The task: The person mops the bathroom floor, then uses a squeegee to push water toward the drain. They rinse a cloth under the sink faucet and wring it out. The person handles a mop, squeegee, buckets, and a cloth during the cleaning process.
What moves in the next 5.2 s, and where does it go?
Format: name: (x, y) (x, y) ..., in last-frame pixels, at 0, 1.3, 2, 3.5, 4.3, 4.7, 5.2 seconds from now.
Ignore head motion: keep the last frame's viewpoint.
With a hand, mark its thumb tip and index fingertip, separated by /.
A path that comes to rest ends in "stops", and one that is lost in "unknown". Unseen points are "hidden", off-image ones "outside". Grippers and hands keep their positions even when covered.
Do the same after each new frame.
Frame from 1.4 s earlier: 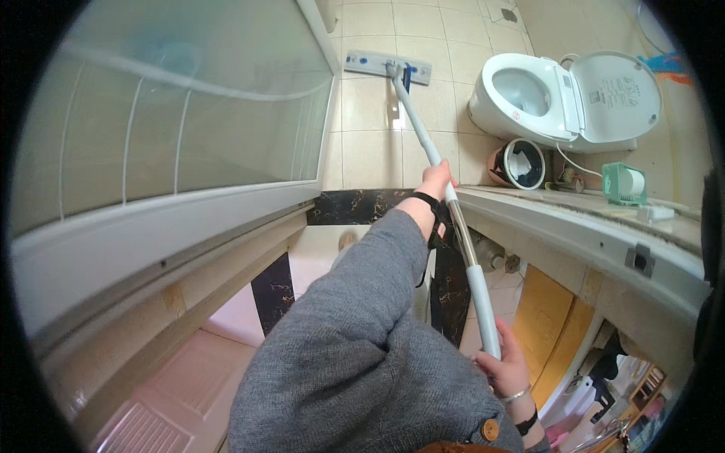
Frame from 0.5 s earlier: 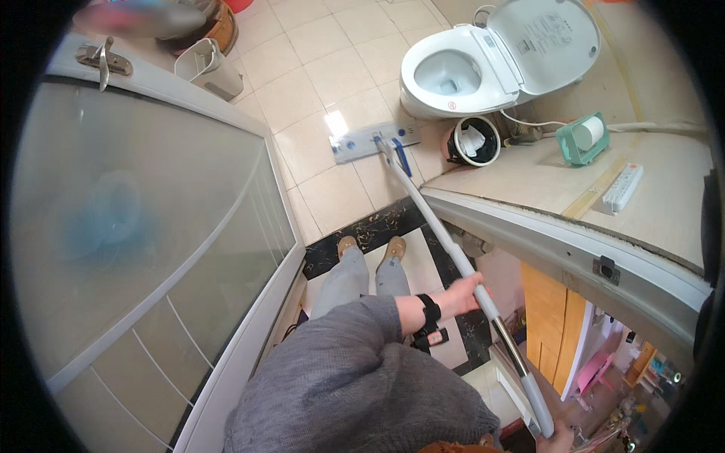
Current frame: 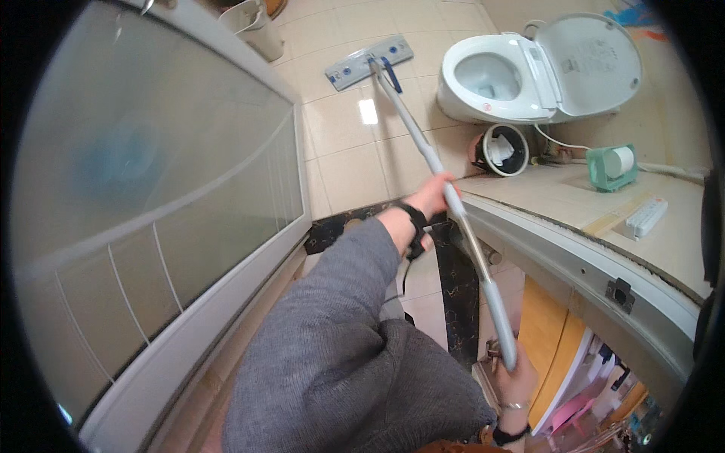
gray flat mop: (428, 153) (414, 47) outside outside outside outside outside
left hand: (451, 175)/(453, 181) (455, 110)/(442, 117) (486, 9)/(486, 15) outside outside outside (432, 7)/(426, 12)
right hand: (503, 366)/(515, 344) (534, 218)/(517, 222) (518, 0)/(519, 10) outside outside outside outside/(562, 6)

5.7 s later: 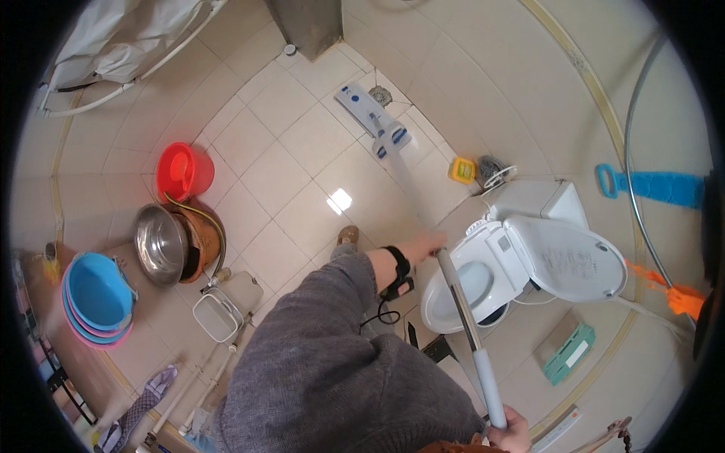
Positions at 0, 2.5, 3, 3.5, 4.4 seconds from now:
gray flat mop: (412, 198) (140, 393) (139, 388) (153, 366) (149, 385)
left hand: (443, 243)/(442, 246) (107, 390)/(91, 371) (172, 358)/(160, 343) (183, 378)/(177, 370) (190, 350)/(179, 337)

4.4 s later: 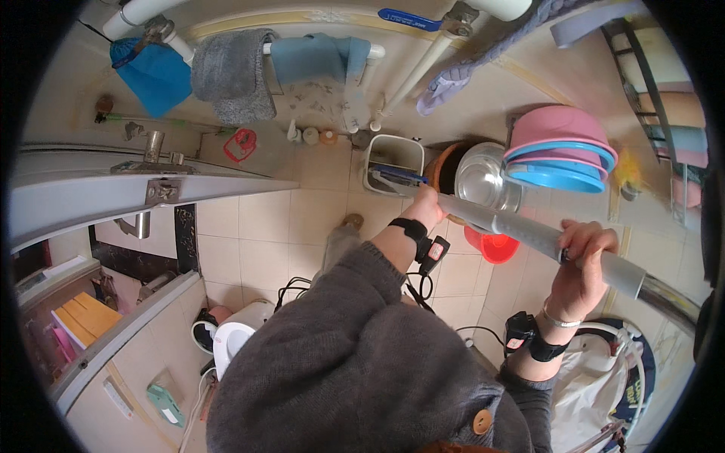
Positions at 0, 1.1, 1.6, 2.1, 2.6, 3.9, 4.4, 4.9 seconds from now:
gray flat mop: (476, 212) (459, 248) (471, 236) (464, 245) (467, 262) (440, 301) (470, 406) outside
left hand: (421, 182)/(438, 186) (409, 207)/(413, 208) (413, 200)/(423, 200) (402, 202)/(412, 204) (412, 229)/(409, 222) (425, 226)/(427, 231) (452, 350)/(450, 351) (448, 308)/(443, 308)

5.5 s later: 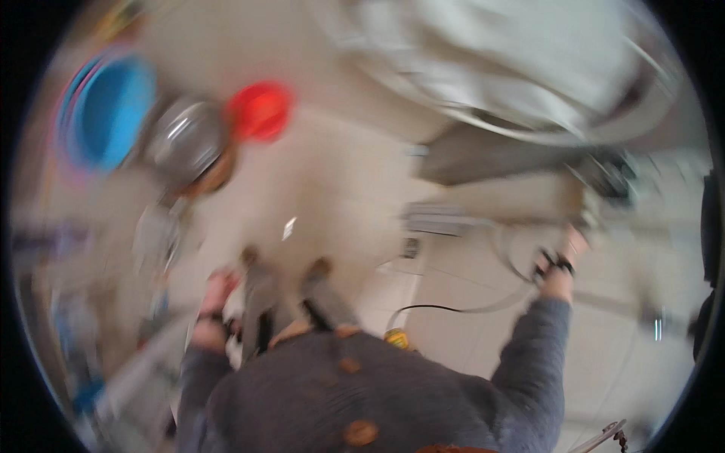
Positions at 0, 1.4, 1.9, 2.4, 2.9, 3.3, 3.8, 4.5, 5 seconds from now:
gray flat mop: (481, 220) hidden hidden hidden hidden hidden hidden (425, 230) (425, 230)
off-white mop bucket: (159, 236) (167, 244) (207, 285) (253, 338) (257, 345) (257, 345) (257, 345) (256, 348) (216, 386)
white toilet seat: (321, 415) (321, 415) (321, 415) (321, 415) (322, 415) (322, 443) (400, 448) stops
left hand: (228, 272)/(233, 273) (167, 247)/(171, 244) (207, 294)/(212, 293) (255, 340)/(260, 339) (296, 375)/(294, 376) (335, 420)/(318, 426) (432, 434)/(431, 451) (283, 361)/(296, 357) (254, 389)/(261, 390)
right hand: (568, 222)/(571, 221) (288, 166)/(294, 167) (273, 137)/(278, 135) (273, 211)/(275, 206) (296, 257)/(296, 250) (272, 257)/(273, 250) (270, 264)/(271, 258) (291, 237)/(293, 231) (270, 267)/(273, 262)

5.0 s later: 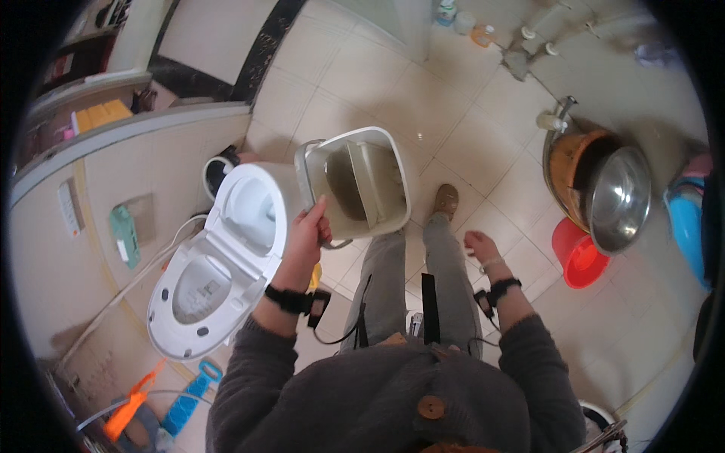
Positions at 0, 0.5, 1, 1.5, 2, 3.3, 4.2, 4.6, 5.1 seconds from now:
off-white mop bucket: (357, 187) (288, 251) (283, 225) (285, 225) (233, 239) (496, 238) (544, 235) (538, 235) (505, 228)
orange water ladle: hidden hidden hidden hidden hidden (582, 268) (578, 267) (568, 261) (563, 309)
left hand: (321, 199)/(319, 215) (226, 298)/(231, 300) (239, 235)/(249, 240) (254, 226)/(262, 223) (240, 231)/(247, 225) (432, 214)/(430, 220) (472, 234)/(473, 236) (469, 232)/(468, 234) (453, 232)/(447, 229)
right hand: (467, 238)/(467, 234) (417, 178)/(402, 188) (376, 187)/(373, 189) (336, 213)/(337, 211) (214, 279)/(221, 252) (557, 273)/(550, 274) (568, 262)/(566, 264) (560, 274)/(559, 272) (538, 345)/(542, 335)

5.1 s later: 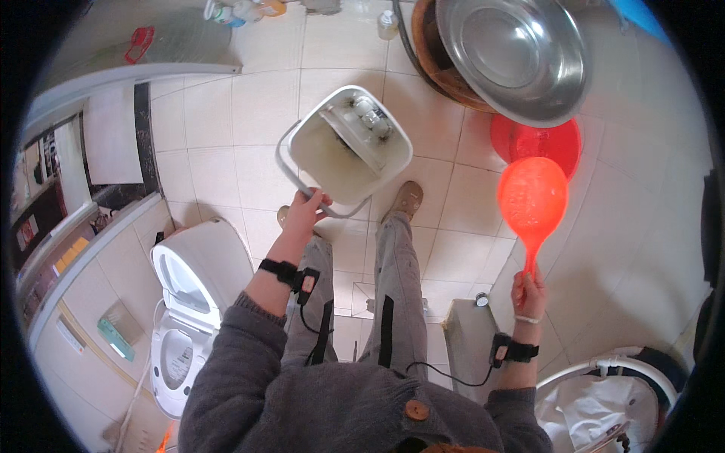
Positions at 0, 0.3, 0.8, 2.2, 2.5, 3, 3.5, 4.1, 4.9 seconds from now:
off-white mop bucket: (348, 147) (347, 149) (344, 152) (315, 192) (232, 264) (208, 290) (193, 258) (159, 264) (183, 192)
orange water ladle: (532, 204) (425, 198) (421, 170) (548, 154) (548, 154) hidden hidden hidden hidden
left hand: (319, 191)/(319, 190) (326, 190)/(322, 188) (330, 188)/(326, 185) (253, 189)/(267, 217) (161, 277)/(187, 300) (129, 355)/(148, 369) (163, 295)/(176, 296) (186, 282)/(193, 272) (172, 200)/(189, 199)
right hand: (525, 269)/(528, 253) (450, 277)/(458, 252) (441, 244)/(452, 221) (457, 274)/(460, 261) (409, 227)/(407, 226) (284, 186)/(293, 210) (231, 196)/(245, 185) (136, 279)/(128, 262) (358, 119)/(376, 100)

